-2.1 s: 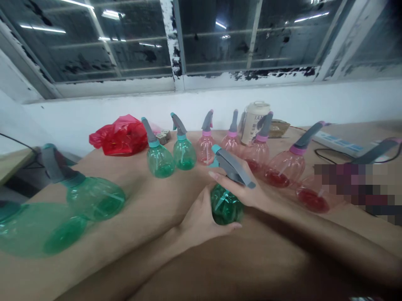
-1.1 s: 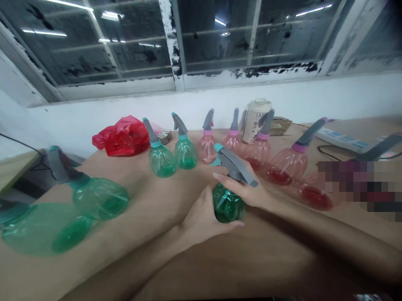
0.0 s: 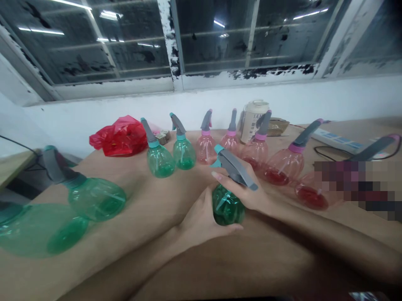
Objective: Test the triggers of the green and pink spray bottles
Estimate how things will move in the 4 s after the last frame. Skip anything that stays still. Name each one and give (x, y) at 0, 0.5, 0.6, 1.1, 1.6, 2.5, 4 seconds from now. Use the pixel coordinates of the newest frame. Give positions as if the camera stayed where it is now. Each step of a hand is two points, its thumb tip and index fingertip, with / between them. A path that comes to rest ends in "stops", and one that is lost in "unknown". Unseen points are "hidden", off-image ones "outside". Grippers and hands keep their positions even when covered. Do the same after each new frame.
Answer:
right hand: (215, 176)/(213, 165) (215, 176)/(212, 164) (213, 177)/(211, 165) (214, 176)/(215, 173) (215, 176)/(217, 174) (212, 177)/(212, 167) (216, 177)/(215, 167)

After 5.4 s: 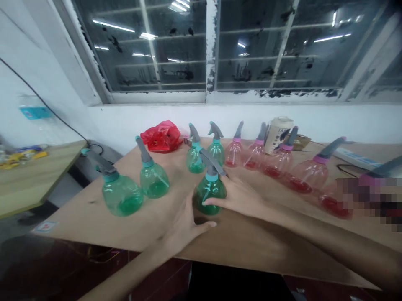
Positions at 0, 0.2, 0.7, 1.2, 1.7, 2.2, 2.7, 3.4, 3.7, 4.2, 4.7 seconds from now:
green spray bottle: (210, 191) (191, 181) (178, 170) (177, 165) stops
green spray bottle: (196, 157) (196, 157) (196, 157) (196, 157) (196, 158) (209, 173) (251, 192) (258, 187) stops
left hand: (215, 222)/(200, 188) (185, 227)/(178, 203) (179, 229)/(180, 215) (178, 227)/(179, 216) (177, 223)/(177, 215) (182, 218)/(182, 214) (262, 211)/(247, 180) (266, 210)/(253, 175) (267, 211)/(252, 175) (270, 213)/(256, 173) (270, 214)/(255, 173)
right hand: (205, 202)/(208, 174) (182, 189)/(190, 165) (171, 174)/(181, 156) (183, 164)/(194, 158) (192, 149)/(198, 147) (205, 165)/(211, 161) (259, 188)/(260, 182) (251, 165)/(247, 155) (251, 167)/(245, 159) (252, 164)/(250, 163) (254, 167)/(249, 158)

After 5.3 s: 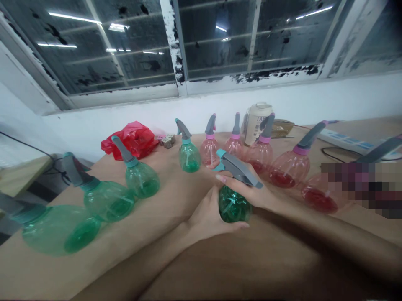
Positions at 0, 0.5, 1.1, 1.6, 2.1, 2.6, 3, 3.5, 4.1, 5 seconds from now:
right hand: (219, 178)/(214, 169) (220, 177)/(218, 173) (221, 179)/(216, 166) (221, 174)/(227, 182) (221, 178)/(218, 172) (221, 179)/(217, 172) (220, 177)/(220, 176) (221, 178)/(220, 172) (223, 178)/(219, 171) (223, 177)/(231, 184)

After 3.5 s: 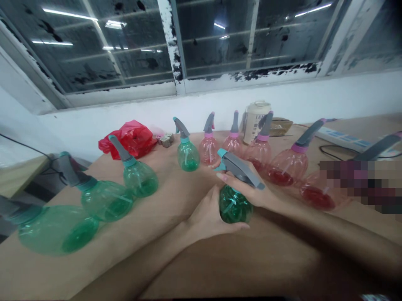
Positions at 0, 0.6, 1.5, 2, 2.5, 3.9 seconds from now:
green spray bottle: (235, 200) (235, 200) (237, 202) (235, 201) (221, 199) (163, 167)
left hand: (248, 230)/(231, 175) (248, 230)/(231, 176) (250, 233)/(234, 177) (248, 231)/(233, 179) (234, 226)/(216, 181) (176, 224)/(178, 226)
right hand: (220, 176)/(218, 170) (221, 177)/(217, 170) (221, 176)/(230, 183) (219, 178)/(217, 167) (219, 210)/(215, 190) (150, 164)/(167, 151)

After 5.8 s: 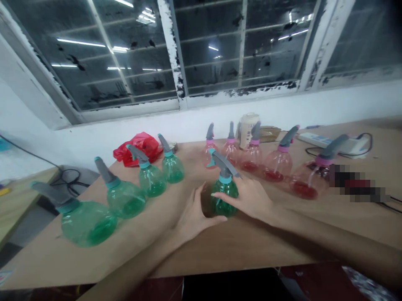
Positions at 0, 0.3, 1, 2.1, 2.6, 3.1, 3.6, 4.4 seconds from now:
green spray bottle: (224, 195) (244, 195) (229, 186) (231, 187) stops
right hand: (215, 194)/(225, 178) (236, 190)/(237, 175) (215, 167)/(212, 160) (219, 165)/(219, 161) (220, 165)/(222, 165) (218, 167)/(219, 165) (219, 166)/(220, 164) (220, 168)/(219, 169)

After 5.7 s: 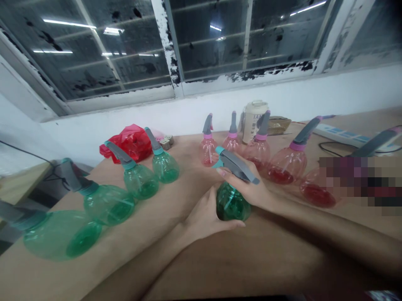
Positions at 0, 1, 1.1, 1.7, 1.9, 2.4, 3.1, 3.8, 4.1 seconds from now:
green spray bottle: (233, 199) (233, 198) (233, 199) (233, 199) (233, 199) (233, 200) (221, 185) (198, 169) (191, 163)
left hand: (244, 227)/(226, 181) (244, 226)/(227, 183) (244, 227)/(227, 183) (244, 226)/(228, 183) (244, 227)/(229, 182) (245, 227)/(226, 181) (233, 207)/(213, 175) (229, 205)/(224, 205) (235, 211)/(229, 209)
right hand: (220, 173)/(222, 168) (218, 171)/(220, 170) (218, 171)/(221, 169) (218, 174)/(218, 167) (218, 175)/(215, 169) (218, 170)/(220, 171) (222, 194)/(222, 168) (192, 170)/(204, 155) (184, 164)/(197, 149)

